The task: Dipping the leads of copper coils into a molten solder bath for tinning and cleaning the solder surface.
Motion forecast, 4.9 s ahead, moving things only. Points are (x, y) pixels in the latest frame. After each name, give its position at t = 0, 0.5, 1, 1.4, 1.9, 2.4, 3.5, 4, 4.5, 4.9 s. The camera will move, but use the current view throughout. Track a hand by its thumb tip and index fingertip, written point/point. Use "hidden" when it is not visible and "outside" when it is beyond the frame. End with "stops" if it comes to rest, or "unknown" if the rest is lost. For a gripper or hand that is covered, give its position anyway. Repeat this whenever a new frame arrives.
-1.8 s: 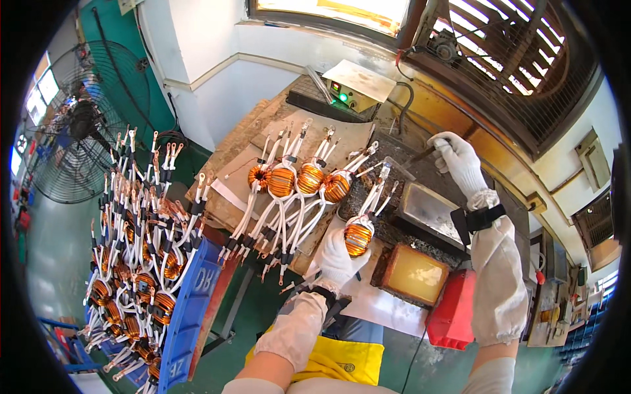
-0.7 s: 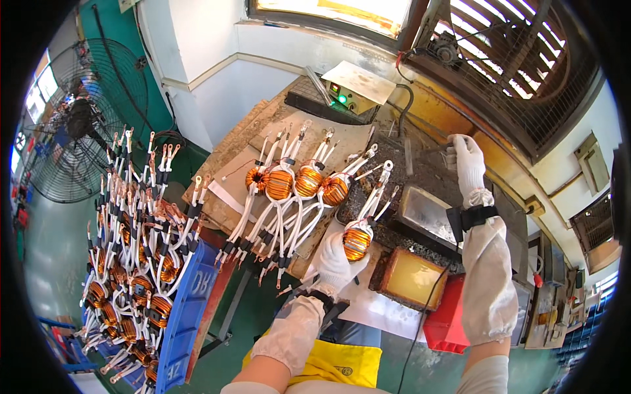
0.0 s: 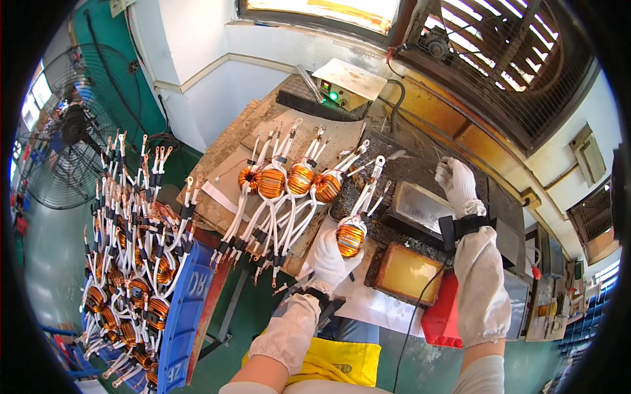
metal solder scraper: (418, 159) (413, 158) (421, 175) (465, 200) (444, 205) (460, 220) (450, 205) (421, 212) (450, 229) (457, 224)
right hand: (450, 160)/(444, 159) (442, 164)/(435, 162) (453, 176)/(448, 175) (496, 190)/(488, 190) (466, 199)/(459, 199) (485, 216)/(478, 216) (477, 200)/(469, 199) (445, 220)/(439, 215) (474, 237)/(468, 230) (481, 235)/(477, 229)

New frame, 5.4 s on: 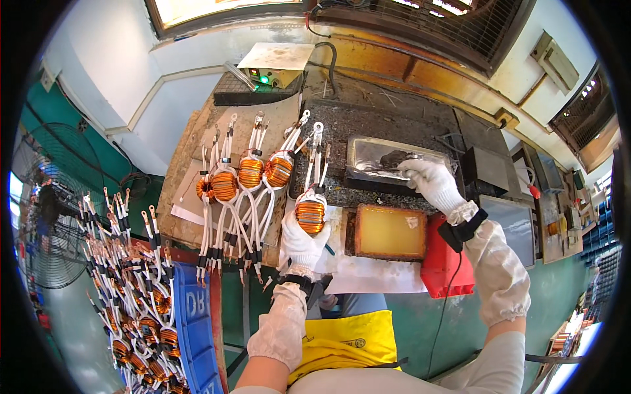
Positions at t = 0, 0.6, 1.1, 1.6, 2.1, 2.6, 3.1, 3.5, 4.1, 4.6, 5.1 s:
metal solder scraper: (383, 169) (414, 176) (431, 164) (424, 162) (448, 171) (452, 162) (455, 177) (450, 147) (454, 163) (459, 174) (468, 177)
right hand: (411, 173)/(402, 168) (445, 184)/(435, 176) (464, 169)/(456, 163) (452, 160)/(445, 159) (476, 172)/(469, 169) (481, 172)/(474, 165) (483, 183)/(475, 178) (474, 157)/(466, 153) (477, 165)/(471, 161) (482, 176)/(476, 174) (490, 182)/(483, 178)

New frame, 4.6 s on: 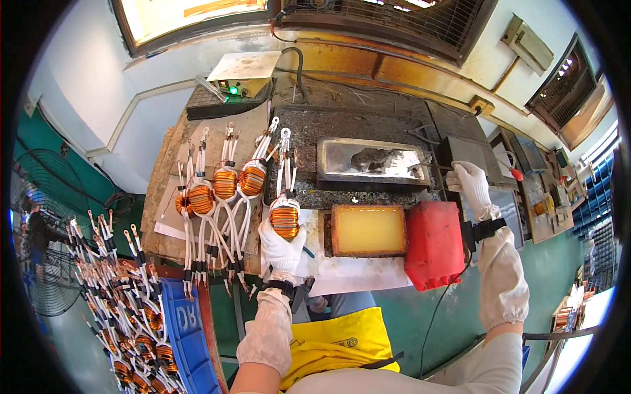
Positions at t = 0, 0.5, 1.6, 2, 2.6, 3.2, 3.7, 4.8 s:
copper coil with white leads: (285, 222) (284, 222) (282, 222) (283, 221) (281, 221) (286, 220) (287, 216) (183, 217)
metal solder scraper: (434, 165) (443, 167) (452, 174) (455, 183) (467, 178) (470, 204) (464, 207) hidden
left hand: (302, 227)/(271, 218) (302, 228)/(270, 218) (299, 228)/(268, 217) (300, 228)/(268, 217) (296, 227)/(266, 216) (300, 226)/(273, 212) (305, 223)/(273, 213) (200, 217)/(181, 218)
right hand: (457, 164)/(452, 163) (466, 170)/(459, 166) (481, 177)/(475, 174) (479, 186)/(473, 182) (493, 185)/(487, 181) (478, 201)/(484, 190) (437, 234)/(443, 221) (437, 229)/(443, 218)

